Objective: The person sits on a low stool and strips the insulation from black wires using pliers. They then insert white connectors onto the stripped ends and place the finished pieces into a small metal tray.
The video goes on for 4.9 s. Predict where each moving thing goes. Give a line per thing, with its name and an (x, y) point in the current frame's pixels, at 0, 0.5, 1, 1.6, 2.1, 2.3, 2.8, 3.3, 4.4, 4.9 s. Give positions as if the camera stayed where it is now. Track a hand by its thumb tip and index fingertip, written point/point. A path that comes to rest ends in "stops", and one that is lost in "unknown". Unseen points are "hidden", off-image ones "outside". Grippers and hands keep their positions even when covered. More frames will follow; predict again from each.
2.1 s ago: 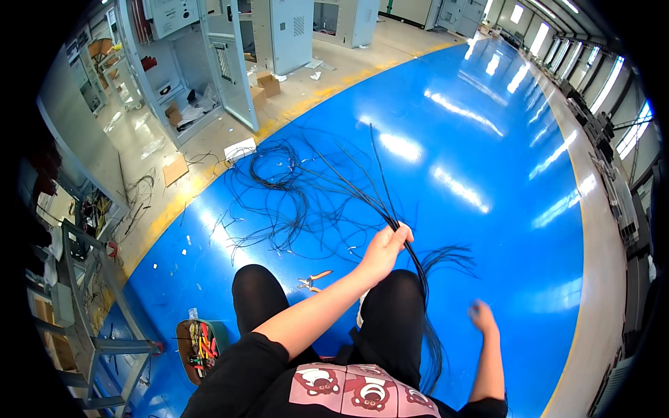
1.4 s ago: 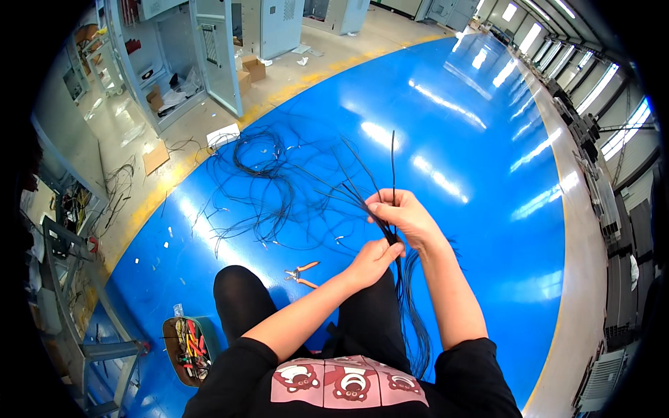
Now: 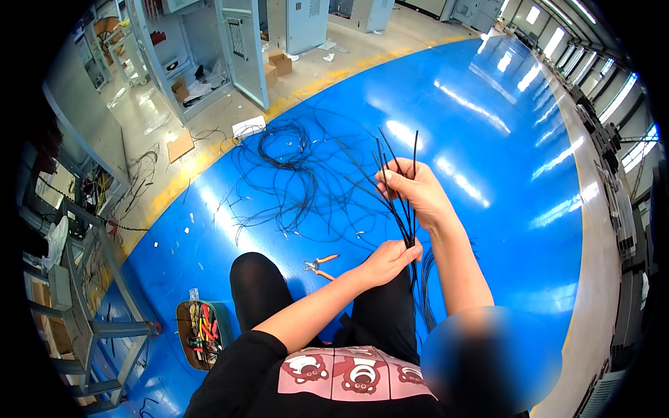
bundle of black wires: (408, 232) (396, 211) (371, 220) (393, 235) (389, 233) (385, 230) (377, 225) (359, 215) (359, 238) (356, 248)
left hand: (420, 248)/(415, 260) (413, 233)/(410, 244) (386, 234)/(382, 252) (402, 250)/(398, 262) (399, 248)/(398, 257) (371, 222)/(377, 223) (321, 163)/(324, 179) (330, 168)/(333, 172) (324, 190)/(326, 172) (297, 203)/(300, 202)
right hand: (385, 171)/(381, 177) (377, 150)/(377, 156) (351, 188)/(368, 188) (372, 164)/(373, 171) (364, 185)/(354, 195) (356, 192)/(354, 205) (356, 195)/(350, 212) (353, 198)/(350, 215) (334, 220)/(336, 236) (324, 230)/(326, 247)

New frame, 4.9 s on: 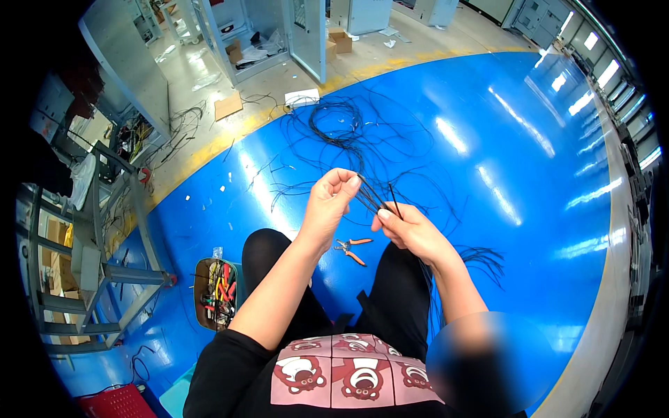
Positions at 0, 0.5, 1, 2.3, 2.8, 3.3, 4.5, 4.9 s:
bundle of black wires: (408, 236) (408, 237) (406, 239) (395, 186) (409, 208) (411, 223) (433, 197) (431, 195)
loose black wires with white sleeves: (340, 167) (340, 167) (340, 167) (340, 167) (340, 167) (340, 167) (340, 196) (339, 196)
left hand: (359, 180)/(361, 179) (359, 186)/(365, 195) (356, 199)/(357, 181) (389, 169)/(387, 172) (406, 185)/(391, 167) (403, 188)/(379, 180) (322, 214)/(319, 213) (322, 211)/(325, 215)
right hand: (380, 212)/(378, 230) (381, 213)/(377, 231) (382, 221)/(379, 238) (390, 184)/(385, 195) (396, 195)/(398, 206) (399, 204)/(399, 213) (421, 193)/(437, 209) (422, 191)/(430, 208)

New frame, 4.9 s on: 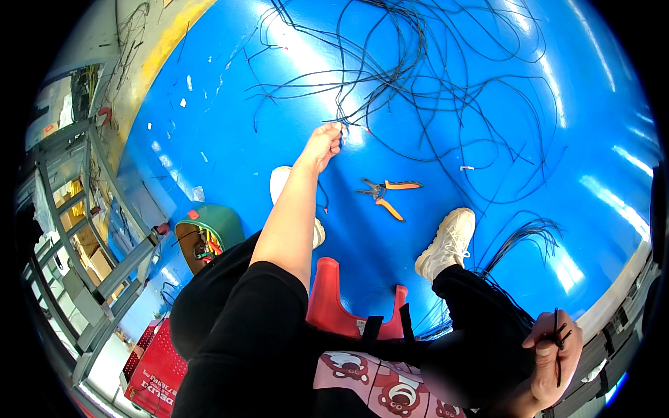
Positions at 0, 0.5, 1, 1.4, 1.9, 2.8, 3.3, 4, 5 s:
bundle of black wires: (554, 336) (557, 340) (558, 340) (556, 338) (548, 313) (542, 271) (550, 296) (542, 273) (530, 268)
loose black wires with white sleeves: (374, 89) (382, 88) (380, 88) (374, 81) (374, 75) (360, 67) (273, 13) (290, 55) (308, 61)
left hand: (341, 122)/(345, 127) (370, 127)/(368, 129) (369, 125)/(356, 130) (361, 125)/(351, 133) (310, 94)/(307, 97) (276, 38)/(277, 43) (102, 32)/(99, 42) (170, 167)/(180, 172) (195, 181)/(205, 188)
right hand: (545, 345)/(536, 330) (547, 346)/(535, 345) (547, 347)/(541, 326) (547, 343)/(534, 338) (540, 314)/(531, 315) (536, 270)/(529, 282) (540, 300)/(539, 305) (530, 268)/(517, 277) (517, 263)/(512, 262)

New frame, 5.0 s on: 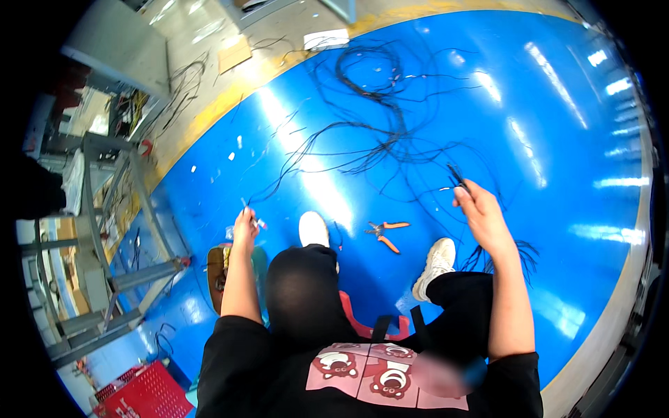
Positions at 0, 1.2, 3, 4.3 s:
bundle of black wires: (468, 196) (502, 213) (532, 186) (457, 206)
loose black wires with white sleeves: (329, 141) (373, 129) stops
small gray metal tray: (92, 280) (92, 280) (96, 263) (316, 194)
left hand: (246, 206)/(252, 214) (488, 160)/(478, 167) (91, 276)/(103, 274) (302, 211)/(304, 214)
right hand: (458, 192)/(460, 200) (493, 180)/(475, 204) (524, 150)/(520, 162) (446, 186)/(442, 195)

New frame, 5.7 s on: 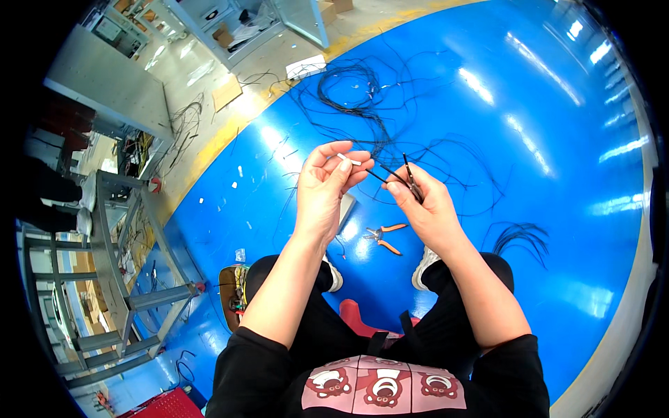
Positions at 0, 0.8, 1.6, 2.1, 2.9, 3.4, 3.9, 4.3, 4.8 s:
bundle of black wires: (414, 190) (428, 180) (431, 177) (433, 173) (419, 173) stops
small white wire sleeve: (349, 160) (368, 154) (370, 156) (398, 161) (367, 148) (368, 149) (370, 150) (370, 150) (391, 161)
left hand: (351, 158)/(351, 146) (369, 155)/(364, 137) (370, 157)/(363, 138) (376, 160)/(379, 149) (359, 145)/(369, 144) (359, 144)/(368, 145) (367, 146)/(370, 144) (366, 146)/(373, 145) (388, 157)/(390, 158)
right hand: (390, 188)/(393, 187) (403, 177)/(405, 178) (407, 172)/(409, 174) (408, 163)/(411, 171) (397, 170)/(399, 172) (397, 171)/(400, 174) (399, 173)/(398, 174) (400, 171)/(399, 172) (400, 167)/(406, 172)

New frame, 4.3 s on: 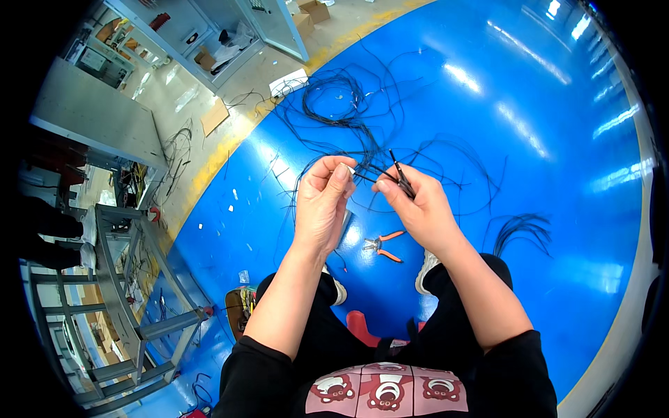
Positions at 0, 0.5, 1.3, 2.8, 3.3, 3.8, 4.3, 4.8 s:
small white wire sleeve: (350, 170) (373, 179) (366, 192) (375, 192) (375, 194) (377, 201) (371, 193) (377, 194)
small white wire sleeve: hidden hidden hidden (351, 173) (361, 173) (370, 173) (363, 174) (376, 178)
left hand: (345, 168)/(353, 165) (369, 175)/(372, 175) (361, 168)/(361, 170) (346, 176)/(346, 163) (365, 178)/(361, 160) (372, 174)/(377, 176) (369, 173)/(367, 182) (365, 168)/(369, 170)
right hand: (383, 188)/(383, 188) (383, 184)/(390, 187) (377, 191)/(384, 194) (387, 188)/(388, 198) (391, 187)/(392, 199) (390, 189)/(391, 203) (388, 187)/(387, 195) (387, 186)/(388, 192)

